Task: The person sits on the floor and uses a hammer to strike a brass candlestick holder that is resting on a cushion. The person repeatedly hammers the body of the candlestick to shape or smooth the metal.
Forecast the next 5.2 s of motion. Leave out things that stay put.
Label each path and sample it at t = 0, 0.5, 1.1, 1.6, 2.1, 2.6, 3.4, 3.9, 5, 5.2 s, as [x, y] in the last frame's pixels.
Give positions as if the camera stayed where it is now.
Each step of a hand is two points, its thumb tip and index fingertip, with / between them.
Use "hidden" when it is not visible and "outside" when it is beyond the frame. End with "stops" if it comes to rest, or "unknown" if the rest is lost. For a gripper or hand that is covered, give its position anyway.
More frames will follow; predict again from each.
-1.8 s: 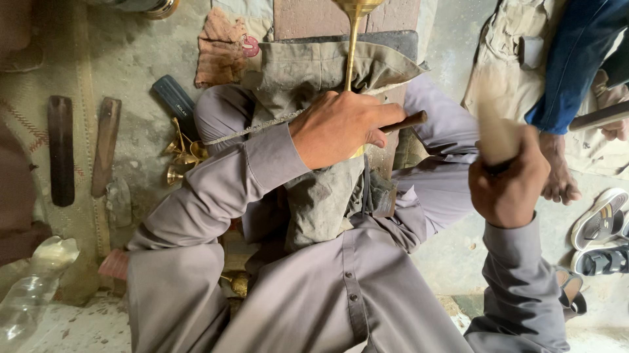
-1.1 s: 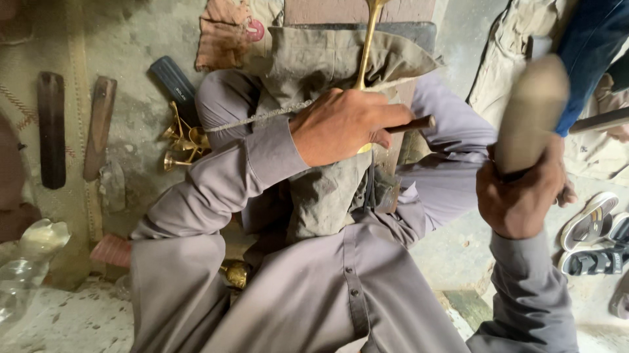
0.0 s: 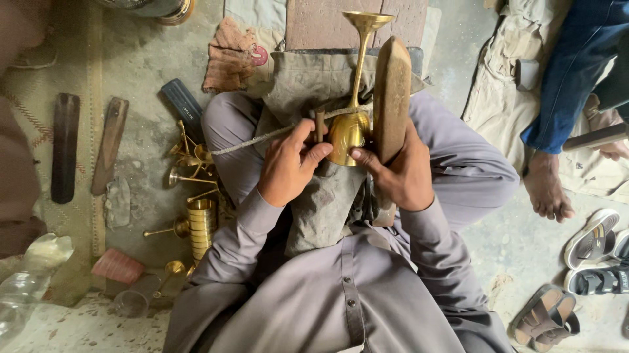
wooden mallet stick: [391, 116] [441, 86] [439, 82] [442, 64] [407, 53] [389, 68] [398, 98] [401, 114] [412, 142] [415, 151]
small metal chisel: [319, 129] [341, 103] [357, 110] [353, 106] [334, 110] [333, 117] hidden hidden hidden hidden
left hand: [332, 142]/[320, 132] [355, 114]/[347, 93] [361, 126]/[354, 99] [361, 123]/[351, 99] [351, 126]/[337, 110] [351, 131]/[337, 120] [350, 134]/[341, 127] [354, 141]/[342, 135] [353, 154]/[343, 137] [351, 156]/[343, 135]
right hand: [354, 153]/[380, 119] [430, 144]/[447, 107] [517, 95]/[492, 63] [519, 102]/[499, 49] [509, 88]/[491, 46] [491, 91]/[468, 48] [475, 91]/[460, 64] [496, 122]/[471, 90] [500, 136]/[480, 105] [506, 155]/[484, 117]

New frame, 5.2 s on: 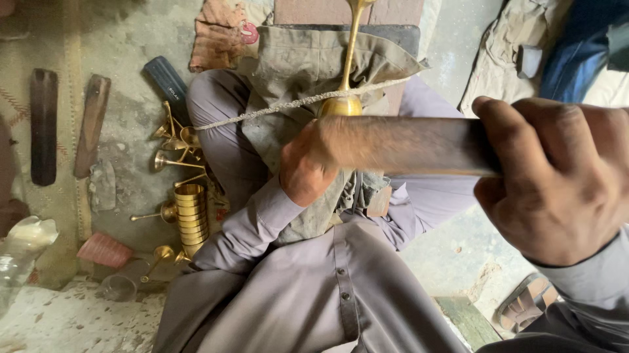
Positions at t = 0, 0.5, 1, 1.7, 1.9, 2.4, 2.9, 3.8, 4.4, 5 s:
wooden mallet stick: [413, 145] [424, 139] [540, 126] [499, 85] [482, 91] [498, 90] [543, 79] [535, 65] [534, 71] [583, 62]
small metal chisel: hidden hidden [338, 65] [420, 77] [421, 81] [418, 80] [417, 79] [410, 87] [405, 92] [391, 90]
left hand: [347, 147]/[338, 126] [350, 147]/[345, 129] [360, 90]/[344, 70] [405, 98]/[414, 70] [403, 98]/[412, 73] [401, 101]/[410, 72] [401, 103]/[400, 78] [397, 111]/[398, 84] [395, 119]/[404, 85] [386, 114]/[386, 82]
right hand: [508, 151]/[487, 110] [499, 141]/[494, 110] [517, 173]/[539, 153] [495, 127]/[511, 100] [490, 128]/[490, 102] [485, 134]/[500, 112] [497, 130]/[519, 98] [508, 126]/[522, 97] [521, 130]/[527, 93] [522, 124]/[545, 84]

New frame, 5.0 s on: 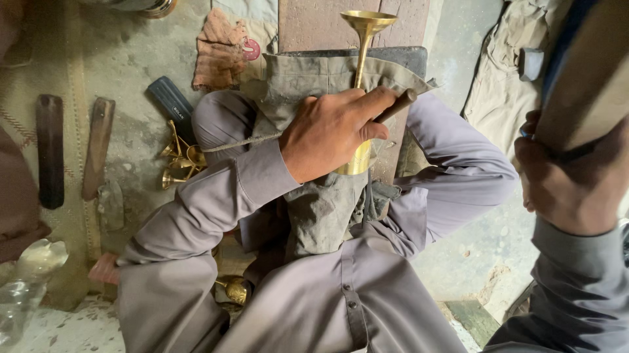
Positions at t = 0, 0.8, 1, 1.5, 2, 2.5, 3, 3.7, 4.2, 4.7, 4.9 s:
wooden mallet stick: [588, 83] [483, 107] [477, 108] [512, 84] [481, 100] [506, 98] [534, 99] [468, 167] [475, 166] [523, 156] [474, 147]
small metal chisel: [393, 108] [393, 114] [388, 117] [372, 106] [384, 107] [384, 112] [385, 117] [398, 156] [399, 154] [382, 144] [376, 142]
left hand: [389, 132]/[388, 101] [388, 136]/[389, 106] [386, 132]/[391, 104] [380, 130]/[369, 101] [385, 131]/[378, 104] [384, 137]/[383, 106] [385, 139]/[382, 111] [374, 142]/[412, 146] [377, 147]/[400, 144] [373, 150]/[394, 130] [368, 150]/[385, 128]
right hand: [526, 143]/[549, 104] [538, 127]/[534, 95] [544, 131]/[535, 100] [527, 128]/[548, 91] [542, 128]/[550, 85] [536, 126]/[541, 99] [537, 155]/[555, 113] [473, 173]/[497, 152] [498, 157]/[521, 145] [509, 151]/[532, 132] [515, 148]/[522, 126]

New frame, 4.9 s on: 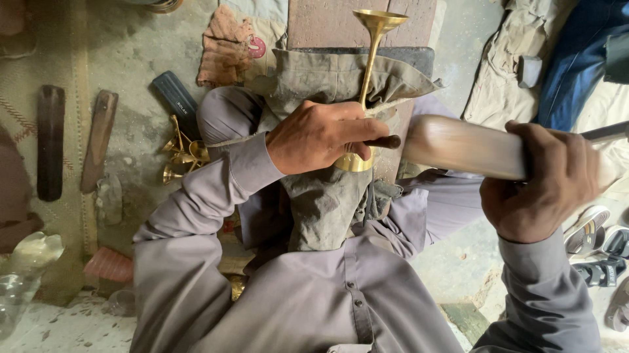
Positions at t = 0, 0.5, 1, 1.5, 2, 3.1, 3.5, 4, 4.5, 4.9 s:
wooden mallet stick: [474, 149] [373, 138] [390, 118] [367, 184] [440, 134] [431, 128] [508, 119] [533, 133] [530, 130] [551, 122]
small metal chisel: [379, 142] [307, 127] [285, 120] [218, 53] [245, 131] [309, 119] [378, 130] [387, 141] [391, 143] [380, 144]
long-stemmed brass candlestick holder: [364, 94] [362, 94] [352, 101] [302, 183] [392, 111] [348, 108] stops
thin grey rope: [385, 104] [385, 104] [300, 128] [283, 99] [305, 119] [324, 118] stops
left hand: [371, 150]/[389, 128] [314, 139]/[309, 126] [288, 137]/[283, 126] [249, 56]/[251, 54] [245, 143]/[240, 130] [324, 138]/[317, 120] [376, 151]/[382, 116] [375, 151]/[398, 125] [377, 155]/[393, 131] [371, 159]/[388, 135]
right hand: [513, 151]/[521, 129] [345, 176]/[394, 134] [352, 161]/[360, 138] [378, 226]/[365, 181] [382, 176]/[401, 129] [396, 158]/[407, 142] [465, 167]/[499, 140] [509, 150]/[541, 128] [522, 152]/[526, 132] [520, 144]/[530, 126]

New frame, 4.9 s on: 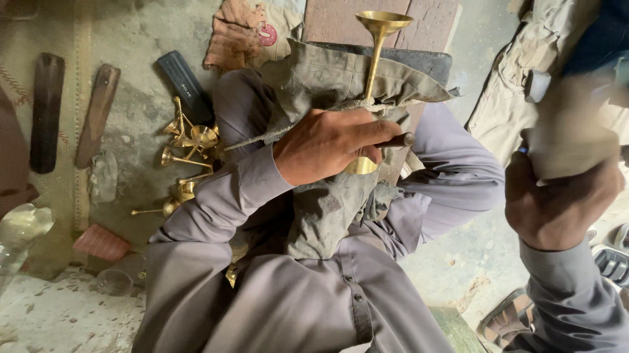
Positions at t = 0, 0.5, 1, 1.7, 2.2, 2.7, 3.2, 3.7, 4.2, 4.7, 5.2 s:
wooden mallet stick: [570, 132] [562, 98] [486, 108] [456, 77] [418, 90] [400, 116] [401, 120] [390, 117] [383, 118] [413, 127] [469, 210]
small metal chisel: [391, 141] [379, 137] [365, 135] [358, 134] [350, 134] [346, 142] [344, 143] [342, 145] [340, 146] [339, 140] [293, 150]
left hand: [380, 155]/[401, 131] [377, 157]/[385, 130] [369, 154]/[369, 126] [364, 154]/[362, 130] [356, 150]/[352, 134] [355, 149]/[352, 144] [354, 153]/[347, 133] [352, 151]/[342, 141] [349, 155]/[344, 145] [349, 152]/[342, 140] [317, 157]/[301, 148]
right hand: [535, 152]/[549, 135] [527, 144]/[546, 101] [530, 139]/[534, 101] [505, 126]/[509, 89] [494, 109]/[496, 92] [484, 113]/[490, 97] [478, 117]/[478, 93] [463, 114]/[474, 96] [452, 117]/[474, 104] [486, 141]/[502, 128] [448, 221]/[456, 219]

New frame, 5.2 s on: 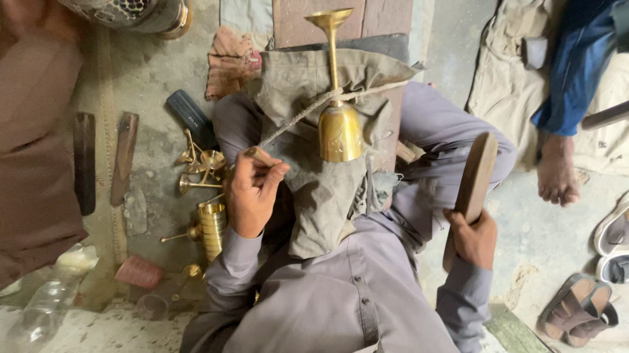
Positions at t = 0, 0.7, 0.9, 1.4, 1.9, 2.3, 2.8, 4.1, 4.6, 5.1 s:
wooden mallet stick: [470, 196] [481, 115] [486, 85] [505, 61] [474, 70] [493, 60] [485, 58] [466, 82] [488, 57] [404, 122]
small metal chisel: [263, 158] [357, 133] [355, 128] [352, 128] [351, 128] [351, 128] [348, 128] [345, 131] [347, 129] hidden
left hand: [286, 162]/[271, 156] [362, 149]/[361, 121] [358, 146]/[357, 115] [355, 146]/[353, 122] [353, 146]/[350, 121] [353, 145]/[352, 122] [352, 147]/[350, 123] [353, 148]/[352, 117] [352, 147]/[352, 118] [351, 152]/[353, 129]
right hand: [450, 211]/[460, 209] [467, 140]/[491, 121] [465, 116]/[488, 86] [469, 111]/[470, 87] [461, 103]/[467, 78] [466, 94]/[474, 71] [462, 105]/[463, 75] [471, 102]/[471, 77] [454, 107]/[463, 86] [468, 110]/[470, 98]

